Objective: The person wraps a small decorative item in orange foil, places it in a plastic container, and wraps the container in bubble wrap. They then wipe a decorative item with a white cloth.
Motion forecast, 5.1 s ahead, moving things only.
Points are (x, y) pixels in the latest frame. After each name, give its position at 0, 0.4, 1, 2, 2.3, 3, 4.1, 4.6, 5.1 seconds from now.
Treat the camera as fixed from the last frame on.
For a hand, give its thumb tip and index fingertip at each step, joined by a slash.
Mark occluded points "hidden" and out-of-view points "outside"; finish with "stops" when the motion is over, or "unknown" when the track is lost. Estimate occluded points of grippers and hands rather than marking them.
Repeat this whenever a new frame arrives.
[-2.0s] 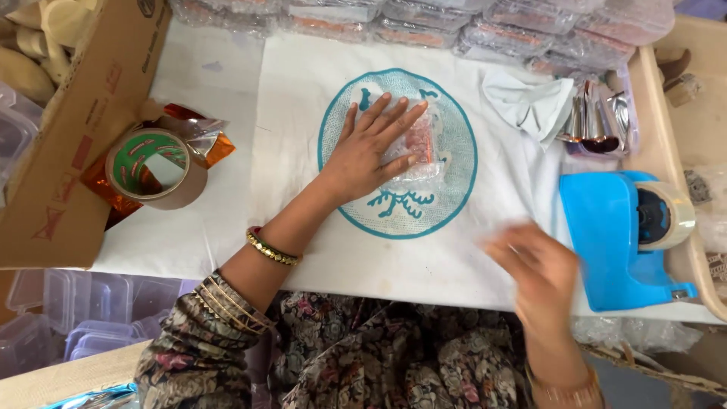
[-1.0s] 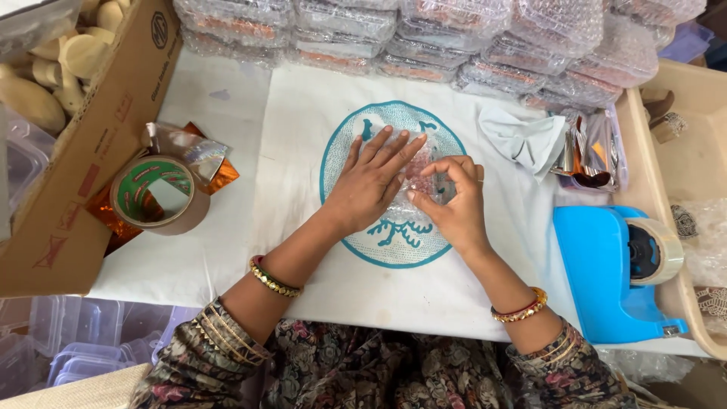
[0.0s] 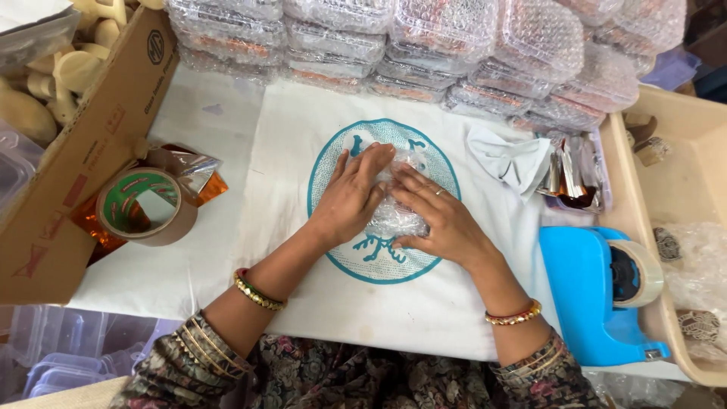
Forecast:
bubble-wrapped plastic container: (395, 199) (395, 184) (416, 168) (662, 64) (620, 64) (612, 76) stops
left hand: (382, 184)/(385, 145) (388, 156)/(391, 143) (394, 163)/(384, 101) (380, 136)/(353, 111) (380, 133)/(353, 110) (385, 138)/(357, 113) (389, 131)/(363, 104) (392, 137)/(391, 118) (395, 240)/(415, 208)
right hand: (392, 248)/(390, 188) (404, 214)/(398, 195) (454, 165)/(450, 148) (699, 78)/(721, 85) (665, 65)/(673, 67) (667, 36)/outside outside unknown

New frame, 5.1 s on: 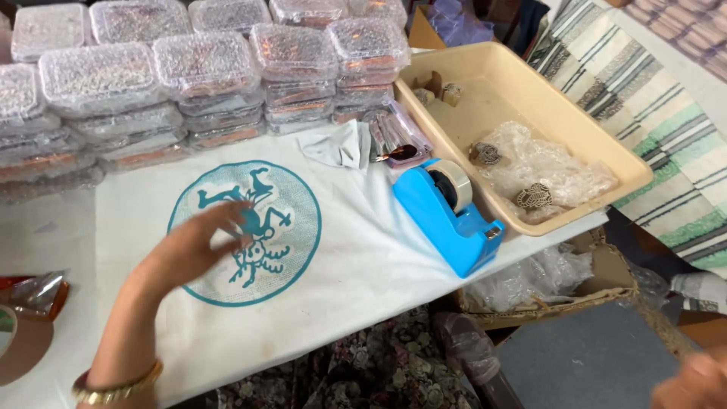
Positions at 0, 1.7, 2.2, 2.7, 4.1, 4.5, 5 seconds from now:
light carved wooden stamp block: hidden hidden (429, 59) hidden (201, 228) (202, 221) (195, 219)
right hand: (648, 365)/(668, 344) (425, 79)/(418, 59) (439, 80)/(428, 54) unknown

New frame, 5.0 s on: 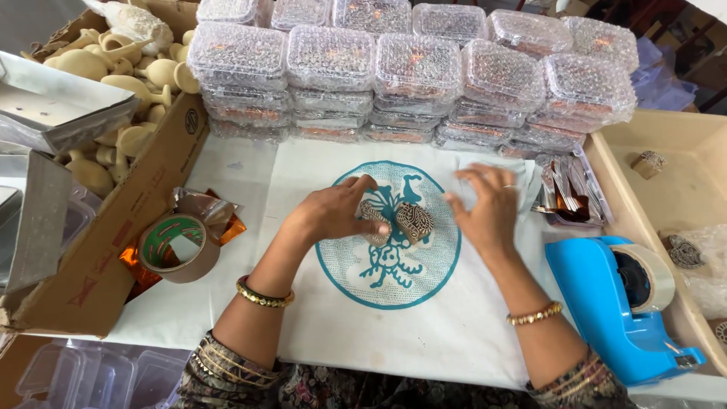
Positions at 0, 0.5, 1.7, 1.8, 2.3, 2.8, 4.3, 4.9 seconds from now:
white wiping cloth: (511, 182) (474, 185) (416, 191) (410, 190) (415, 209) (414, 216) (402, 209) (397, 203)
light carved wooden stamp block: (374, 220) (380, 241) stops
left hand: (382, 245)/(382, 190) (392, 206)/(386, 172) (403, 202)/(411, 183) (397, 197)/(406, 174) (403, 211)/(414, 183) (398, 217)/(416, 191) (397, 193)/(403, 163) (388, 185)/(392, 156)
right hand: (438, 206)/(449, 179) (469, 189)/(474, 178) (447, 221)/(468, 144) (435, 238)/(452, 152) (447, 230)/(439, 178) (459, 204)/(458, 179) (430, 241)/(416, 189) (416, 231)/(428, 221)

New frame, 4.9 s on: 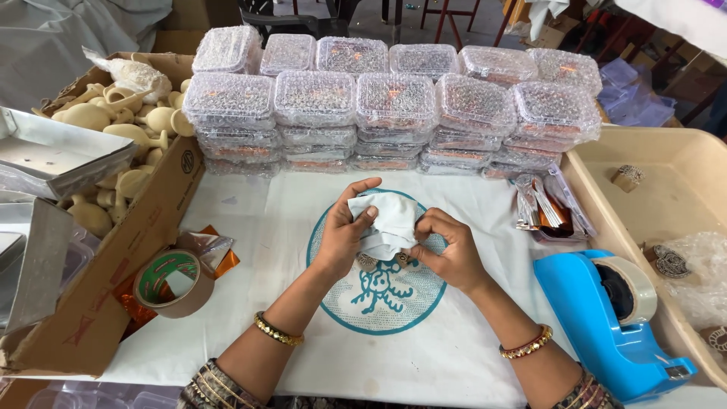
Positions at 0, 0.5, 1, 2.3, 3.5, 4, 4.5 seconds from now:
white wiping cloth: (386, 224) (385, 220) (372, 210) (416, 227) (395, 246) (412, 234) (416, 223)
left hand: (377, 207)/(379, 180) (376, 207)/(377, 182) (359, 197)/(356, 172) (411, 238)/(402, 228) (391, 218)/(392, 216) (406, 246)/(409, 220) (401, 234)/(401, 204)
right hand: (407, 249)/(417, 239) (405, 247)/(402, 241) (411, 245)/(415, 235) (408, 240)/(413, 226) (407, 248)/(405, 232) (418, 233)/(421, 221) (421, 232)/(421, 218)

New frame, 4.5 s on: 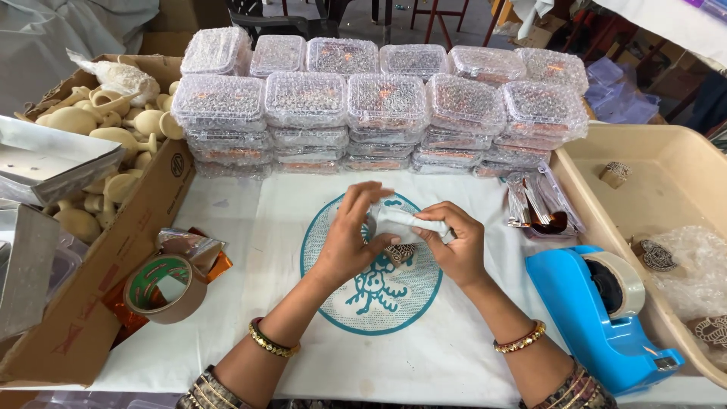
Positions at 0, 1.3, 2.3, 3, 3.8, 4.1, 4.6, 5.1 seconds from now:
white wiping cloth: (409, 223) (386, 225) (402, 230) (388, 237) (399, 227) (404, 227) (413, 218) (413, 229)
light carved wooden stamp block: (363, 261) (363, 261) (363, 261) (363, 261) hidden hidden (383, 231) (382, 226)
left hand: (394, 234)/(393, 204) (391, 234)/(374, 180) (389, 230)/(388, 198) (374, 223)/(388, 222) (403, 272)/(386, 196) (404, 276)/(397, 201) (399, 236)/(398, 215) (389, 222)/(394, 213)
right hand: (414, 232)/(414, 218) (390, 254)/(416, 198) (408, 245)/(418, 199) (406, 249)/(406, 230) (407, 242)/(399, 233) (407, 239)/(403, 226) (418, 234)/(418, 221) (426, 238)/(421, 230)

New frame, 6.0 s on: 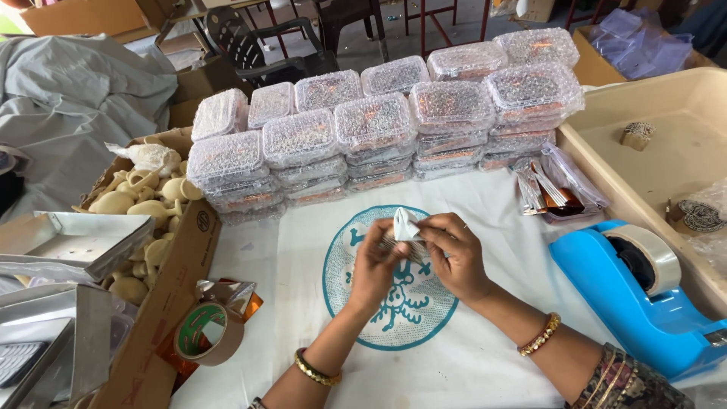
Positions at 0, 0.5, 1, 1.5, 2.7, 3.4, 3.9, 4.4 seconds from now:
white wiping cloth: (404, 226) (402, 224) (401, 235) (399, 236) (416, 232) (410, 233) (398, 243) (397, 248)
left hand: (408, 244)/(404, 228) (392, 233)/(387, 216) (391, 234)/(390, 219) (381, 229)/(377, 215) (408, 249)/(400, 219) (402, 248)/(390, 222) (386, 239)/(390, 224) (387, 235)/(391, 224)
right hand: (426, 236)/(417, 227) (423, 240)/(415, 227) (423, 241)/(417, 233) (422, 243)/(420, 232) (430, 248)/(419, 228) (418, 247)/(413, 230) (414, 253)/(410, 240) (416, 254)/(408, 244)

